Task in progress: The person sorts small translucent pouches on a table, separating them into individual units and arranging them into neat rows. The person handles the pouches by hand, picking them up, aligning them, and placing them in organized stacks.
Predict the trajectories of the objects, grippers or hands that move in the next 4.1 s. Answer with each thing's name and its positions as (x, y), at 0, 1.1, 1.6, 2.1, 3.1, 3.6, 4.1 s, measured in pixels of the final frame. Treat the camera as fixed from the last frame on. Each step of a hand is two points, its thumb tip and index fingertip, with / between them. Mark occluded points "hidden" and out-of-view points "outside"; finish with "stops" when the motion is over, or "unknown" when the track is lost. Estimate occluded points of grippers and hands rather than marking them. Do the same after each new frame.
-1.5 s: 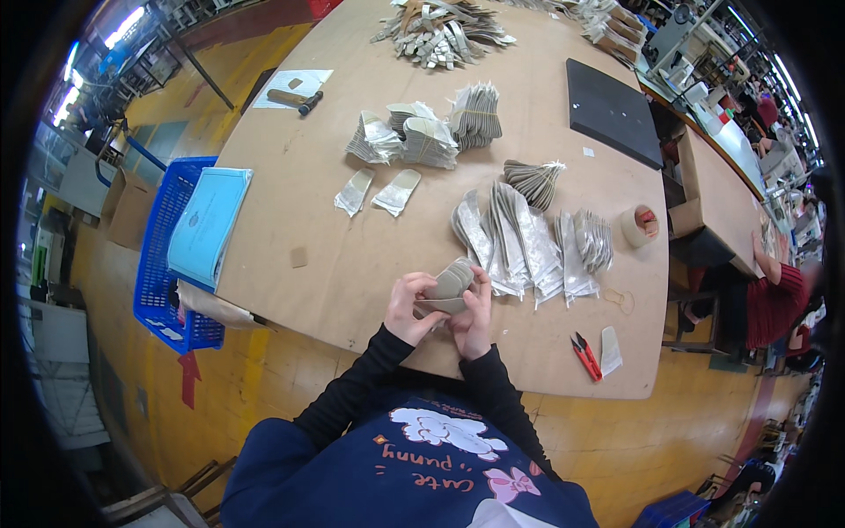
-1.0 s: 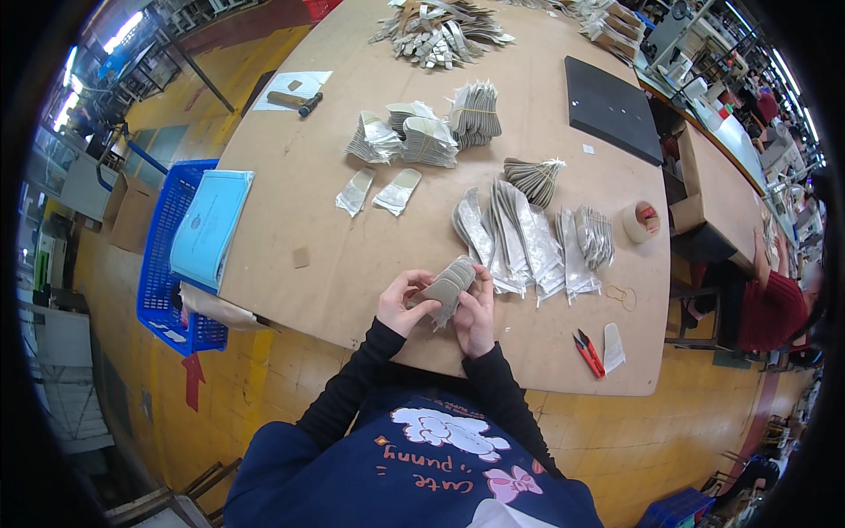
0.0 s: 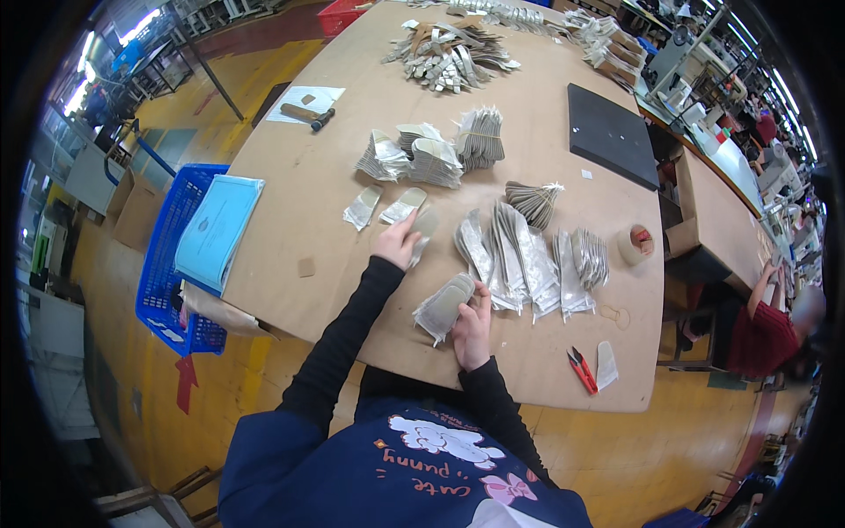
left hand: (416, 238)/(415, 211) (256, 221)/(235, 201) (448, 319)/(435, 274) (444, 317)/(446, 279) (356, 246)/(340, 212) (449, 317)/(446, 282) (448, 314)/(451, 278)

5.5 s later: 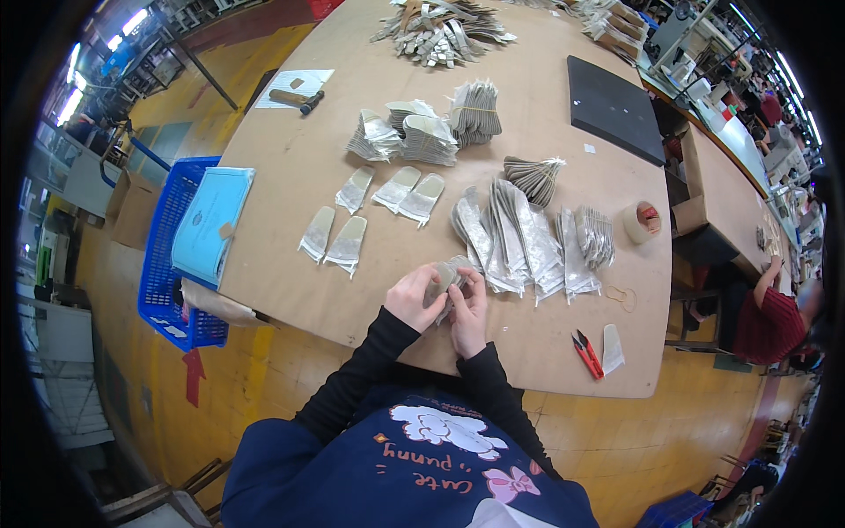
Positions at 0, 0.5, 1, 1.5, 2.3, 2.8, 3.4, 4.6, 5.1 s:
stack of small translucent pouches: (448, 280) (435, 289) (447, 282) (448, 278) (439, 291) (446, 282) (438, 288) (435, 285) (426, 290)
small translucent pouch: hidden hidden hidden hidden (290, 266) (282, 282) stops
left hand: (444, 296)/(433, 278) (400, 255)/(387, 245) (445, 299)/(434, 287) (444, 293)/(434, 276) (301, 275)/(292, 248) (448, 302)/(434, 269) (440, 295)/(439, 259) (437, 301)/(419, 264) (430, 305)/(421, 261)
right hand: (452, 288)/(458, 270) (451, 287)/(457, 269) (456, 288)/(460, 267) (455, 287)/(467, 261) (456, 287)/(465, 262) (456, 288)/(459, 267) (446, 291)/(447, 274) (446, 292)/(455, 262) (440, 300)/(447, 268)

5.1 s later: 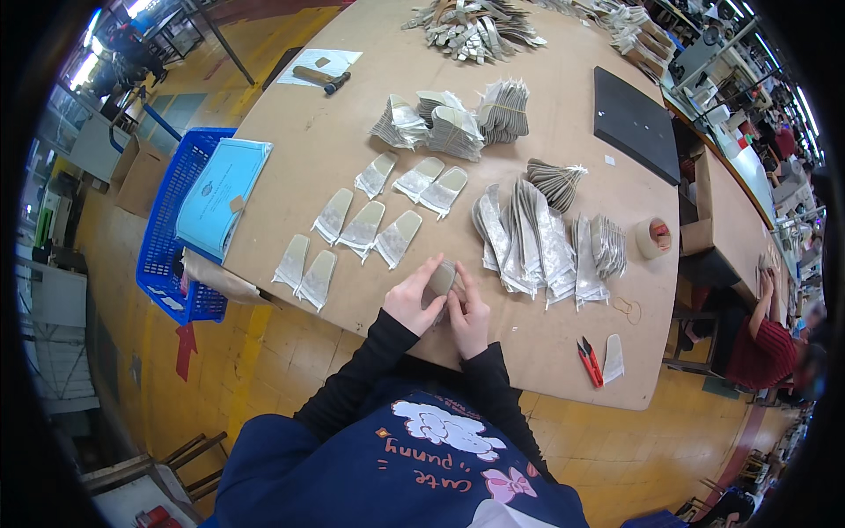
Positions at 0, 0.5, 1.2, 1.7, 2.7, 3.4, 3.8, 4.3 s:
stack of small translucent pouches: (440, 282) (436, 284) (430, 256) stops
red thread snips: (590, 362) (590, 362) (590, 362) (590, 362) (579, 353) (599, 306) hidden hidden
left hand: (442, 298)/(438, 253) (443, 289)/(436, 262) (363, 283)/(350, 252) (367, 282)/(348, 249) (465, 329)/(473, 314) (467, 328)/(472, 322) (465, 327)/(470, 321) (501, 272)/(494, 241)
right hand: (452, 295)/(462, 263) (444, 299)/(453, 268) (448, 253)/(449, 246) (445, 259)/(444, 252) (573, 360)/(581, 343) (587, 304)/(593, 297) (592, 296)/(595, 287) (552, 280)/(563, 271)

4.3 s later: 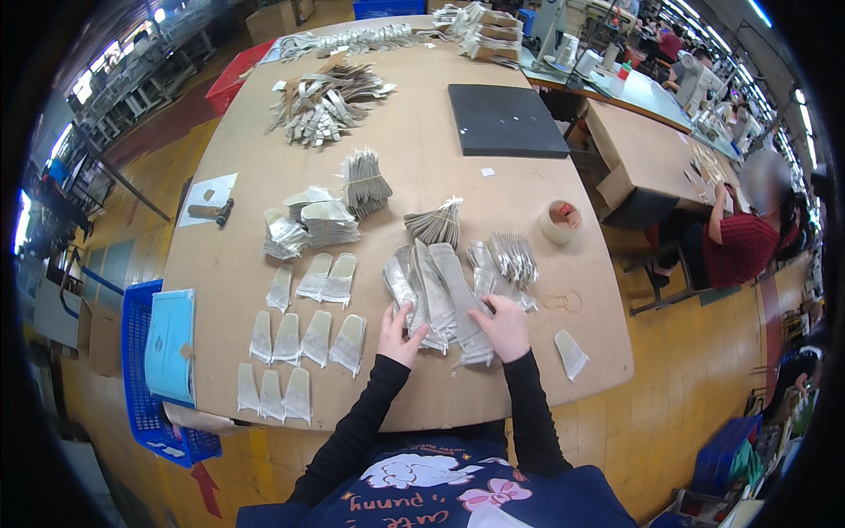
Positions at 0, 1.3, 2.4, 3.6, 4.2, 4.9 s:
bunch of long translucent pouches: (461, 301) (494, 310) (402, 363) (428, 379) (435, 380) (438, 381)
long translucent pouch: hidden hidden (419, 358) (482, 333) stops
left hand: (423, 327)/(406, 302) (437, 398)/(442, 393) (391, 345)/(398, 328) (421, 372)/(434, 370) (430, 374)/(438, 373) (434, 381)/(442, 372)
right hand: (473, 313)/(482, 299) (493, 343)/(506, 330) (452, 377)/(453, 364) (570, 346)/(575, 337) (538, 357)/(542, 352) (574, 353)/(574, 348)

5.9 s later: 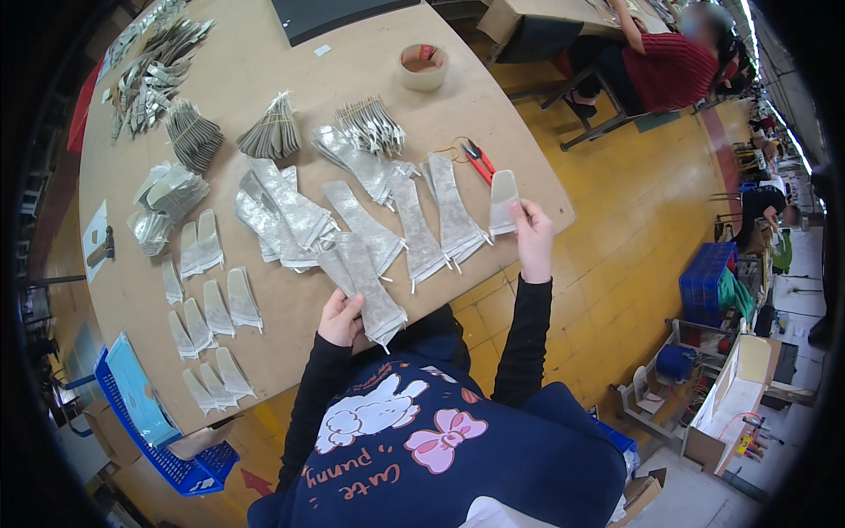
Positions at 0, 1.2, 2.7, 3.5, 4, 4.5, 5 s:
small translucent pouch: (503, 202) (419, 217) (310, 337) (307, 335) (304, 335) stops
left hand: (358, 297)/(362, 280) (397, 510)/outside (356, 345)/(351, 329) (379, 327)/(373, 307) (377, 303)/(385, 309) (366, 333)/(372, 322) (224, 311)/(213, 303)
right hand: (513, 204)/(509, 203) (445, 213)/(436, 215) (323, 332)/(324, 320) (322, 332)/(323, 322) (322, 332)/(323, 322) (324, 338)/(326, 330) (315, 333)/(321, 329)

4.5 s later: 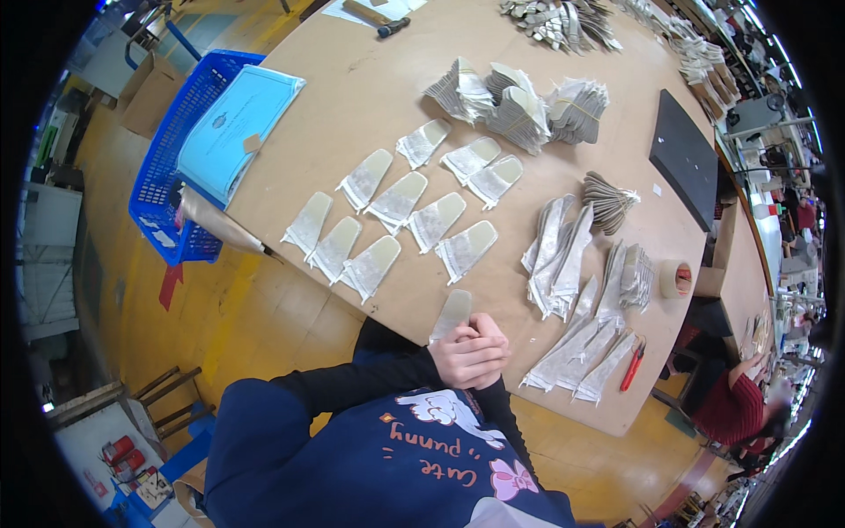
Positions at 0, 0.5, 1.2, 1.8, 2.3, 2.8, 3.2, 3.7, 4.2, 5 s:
small translucent pouch: (495, 180) (495, 180) (493, 163) (494, 152) hidden hidden hidden hidden hidden hidden
small translucent pouch: (452, 317) (449, 316) (446, 315) (447, 314) (446, 314) (445, 315) (446, 315) (447, 314) (448, 314) (486, 298)
small translucent pouch: hidden hidden hidden hidden (489, 173) (489, 173) (489, 173) (489, 173) (500, 171) (293, 143)
small translucent pouch: (470, 158) (470, 158) hidden hidden (468, 154) (465, 147) (464, 128) (470, 155) (466, 150) (466, 150)
left hand: (485, 365)/(496, 363) (465, 243)/(470, 228) (483, 167)/(475, 153) (486, 157)/(482, 146) (470, 153)/(464, 129) (456, 144)/(452, 132) (454, 125)/(450, 115) (463, 142)/(461, 128) (491, 178)/(489, 157) (287, 153)/(281, 136)
right hand: (460, 333)/(463, 327) (459, 323)/(466, 326) (455, 322)/(463, 323) (456, 322)/(462, 323) (456, 322)/(463, 321) (456, 321)/(462, 321) (456, 322)/(462, 322) (457, 321)/(463, 322) (461, 322)/(464, 324) (495, 312)/(490, 312)

